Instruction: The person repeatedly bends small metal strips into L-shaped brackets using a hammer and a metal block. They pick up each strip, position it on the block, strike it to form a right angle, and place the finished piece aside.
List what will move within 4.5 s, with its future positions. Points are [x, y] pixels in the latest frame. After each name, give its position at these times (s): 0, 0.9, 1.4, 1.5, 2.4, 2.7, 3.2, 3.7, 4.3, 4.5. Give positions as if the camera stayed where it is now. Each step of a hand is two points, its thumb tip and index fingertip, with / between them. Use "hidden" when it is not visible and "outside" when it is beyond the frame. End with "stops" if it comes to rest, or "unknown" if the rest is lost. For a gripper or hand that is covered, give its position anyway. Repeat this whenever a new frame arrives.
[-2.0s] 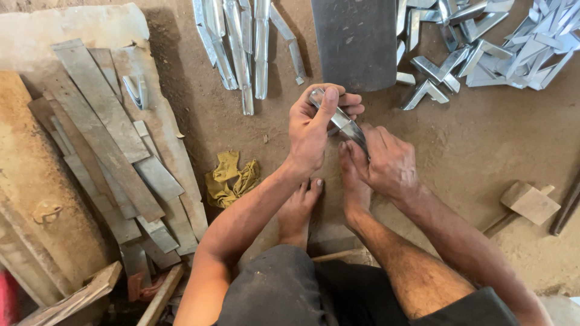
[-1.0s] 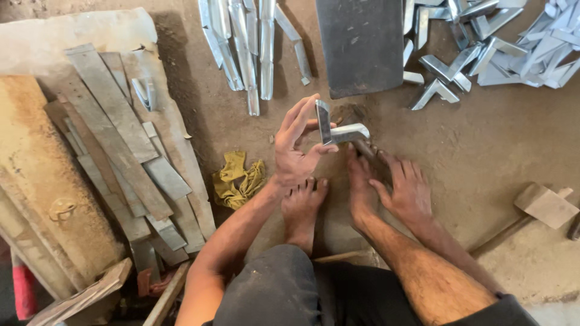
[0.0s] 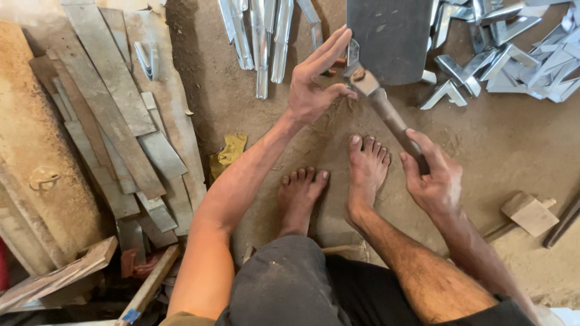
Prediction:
wooden-handled metal hammer: [386, 112] [425, 105] [461, 96] [467, 92] [454, 78] [416, 57] [425, 96] [465, 110] [421, 95] [420, 59]
shiny folded metal bracket: [353, 60] [351, 78] [384, 18] [381, 25] [371, 41] [367, 46] [370, 38] [380, 37] [368, 43] [370, 47]
left hand: [354, 96]/[348, 32] [359, 99]/[350, 28] [400, 66]/outside [403, 64]/outside [371, 102]/outside [372, 100]/outside [365, 100]/outside [409, 51]/outside [370, 103]/outside [368, 101]/outside
right hand: [403, 158]/[412, 136] [428, 151]/[447, 127] [449, 157]/[479, 132] [461, 160]/[489, 131] [458, 140]/[482, 113] [431, 111]/[444, 83] [432, 135]/[444, 125] [456, 151]/[479, 140] [421, 132]/[436, 113] [438, 125]/[455, 98]

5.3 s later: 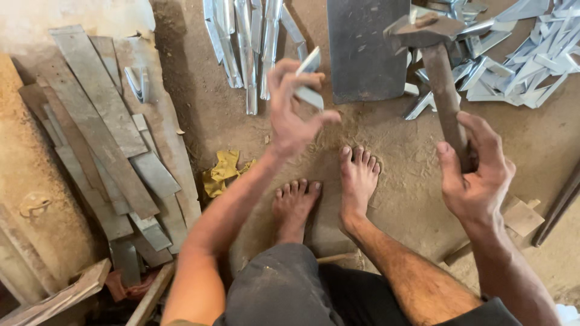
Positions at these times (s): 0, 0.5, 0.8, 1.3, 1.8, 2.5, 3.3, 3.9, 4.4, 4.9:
wooden-handled metal hammer: [444, 91] [373, 138] [376, 134] [412, 128] [385, 144] [409, 157] [367, 156] [367, 156] [373, 169] [376, 176]
shiny folded metal bracket: [307, 80] [337, 85] [336, 81] [333, 105] [332, 85] [290, 85] hidden hidden hidden hidden
shiny folded metal bracket: [296, 36] [296, 36] [296, 36] [296, 36] [296, 36] [296, 36] [317, 104] [355, 127] [367, 156] [341, 98]
left hand: [349, 120]/[328, 71] [353, 112]/[331, 53] [355, 99]/[336, 42] [346, 121]/[337, 88] [358, 107]/[341, 54] [307, 81]/[298, 52] [286, 120]/[283, 105] [354, 106]/[362, 104] [348, 179]/[370, 129] [345, 108]/[324, 54]
right hand: [442, 140]/[464, 115] [401, 168]/[400, 147] [404, 164]/[404, 144] [423, 172]/[437, 151] [409, 183]/[418, 168] [422, 184]/[432, 168] [358, 171]/[380, 136] [353, 153]/[364, 133] [357, 169]/[345, 176] [390, 210]/[399, 198]

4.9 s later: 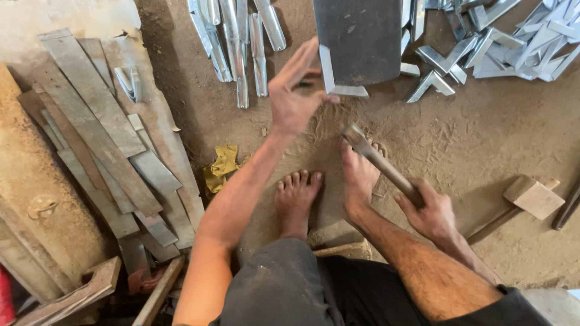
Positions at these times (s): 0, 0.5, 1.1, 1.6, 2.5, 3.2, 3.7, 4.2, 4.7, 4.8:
wooden-handled metal hammer: [379, 163] [371, 114] [379, 110] [433, 105] [429, 108] [388, 58] [395, 67] [421, 92] [460, 110] [438, 99]
shiny folded metal bracket: [333, 83] [337, 78] [335, 76] [349, 12] [356, 94] [351, 51] [348, 51] [347, 49] [351, 43] [347, 47]
left hand: [344, 94]/[318, 39] [344, 94]/[327, 30] [339, 89]/[328, 26] [365, 41]/outside [364, 128]/[352, 64] [357, 103]/outside [358, 106]/outside [348, 109]/outside [384, 98]/outside [359, 111]/outside
right hand: [398, 197]/[408, 184] [401, 145]/[412, 128] [409, 145]/[415, 131] [433, 151]/[460, 133] [471, 165]/[486, 132] [426, 114]/[436, 88] [429, 120]/[439, 96] [439, 121]/[447, 112] [456, 146]/[478, 135] [447, 126]/[461, 117]

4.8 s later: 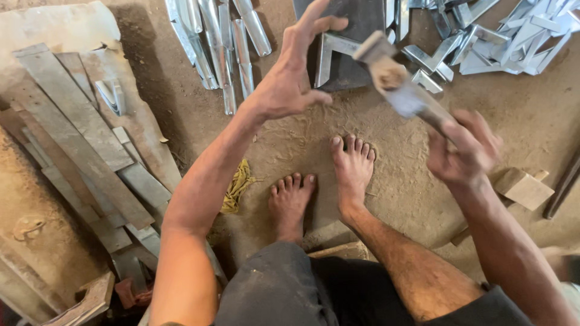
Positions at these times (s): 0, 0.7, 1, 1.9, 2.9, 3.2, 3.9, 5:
wooden-handled metal hammer: [422, 104] [392, 62] [386, 53] [363, 134] [380, 122] [372, 137] [400, 124] [353, 142]
shiny folded metal bracket: [332, 51] [332, 53] [337, 49] [317, 79] [313, 73] [313, 75] [313, 79] [304, 92]
left hand: [348, 114]/outside [340, 102]/outside [337, 100]/outside [338, 103]/[314, 47] [335, 100]/[324, 60] [339, 110]/[315, 46] [315, 92]/[299, 53] [283, 84]/[304, 70]
right hand: [437, 124]/[449, 115] [421, 121]/[432, 93] [421, 119]/[425, 90] [405, 159]/[400, 147] [411, 164]/[416, 146] [408, 175]/[413, 164] [420, 161]/[427, 146] [374, 174]/[372, 162]

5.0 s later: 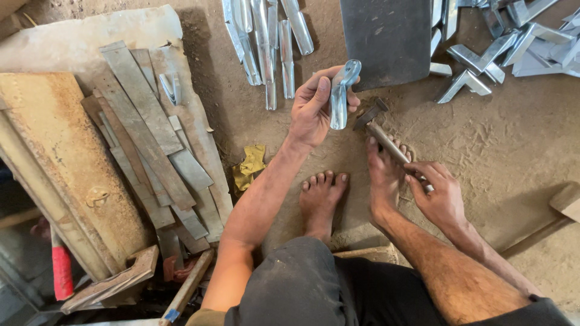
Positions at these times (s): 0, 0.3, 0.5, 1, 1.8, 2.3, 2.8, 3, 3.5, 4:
wooden-handled metal hammer: [388, 145] [389, 146] [388, 146] [392, 152] [408, 169] [408, 169] [408, 169] [404, 160] [396, 143] [392, 133]
shiny folded metal bracket: [342, 91] [349, 90] [365, 96] [393, 94] hidden hidden hidden hidden hidden hidden
shiny folded metal bracket: [298, 24] [298, 24] [298, 24] [298, 24] [300, 37] [302, 130] [298, 132] [340, 132] [377, 152] [366, 98]
left hand: [321, 82]/[343, 69] [328, 84]/[349, 70] [370, 112]/[346, 69] [406, 102]/[400, 58] [290, 50]/[286, 46] [277, 117]/[277, 82] [284, 89]/[298, 82] [360, 99]/[358, 88] [372, 163]/[384, 111] [377, 103]/[346, 51]
right hand: [408, 178]/[407, 166] [408, 178]/[406, 167] [407, 179]/[406, 166] [406, 178]/[405, 165] [416, 102]/[428, 66] [313, 135]/[314, 102] [328, 136]/[332, 118] [356, 124]/[362, 116] [379, 144]/[373, 156] [407, 158]/[419, 144]

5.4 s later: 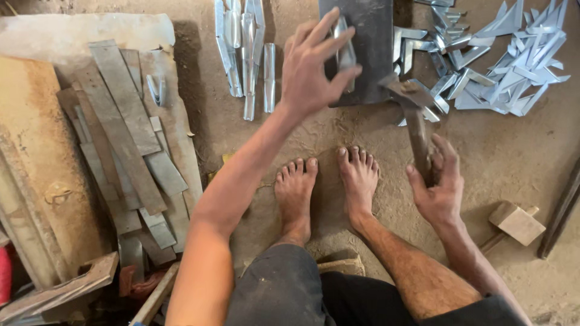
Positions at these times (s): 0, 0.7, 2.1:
wooden-handled metal hammer: [417, 129] [415, 107] [405, 104]
shiny folded metal bracket: [343, 50] [354, 102] [347, 71]
left hand: [357, 77]/[351, 29] [359, 134]/[356, 83] [345, 114]/[348, 23]
right hand: [412, 170]/[438, 143] [437, 165]/[444, 127] [419, 145]/[426, 128]

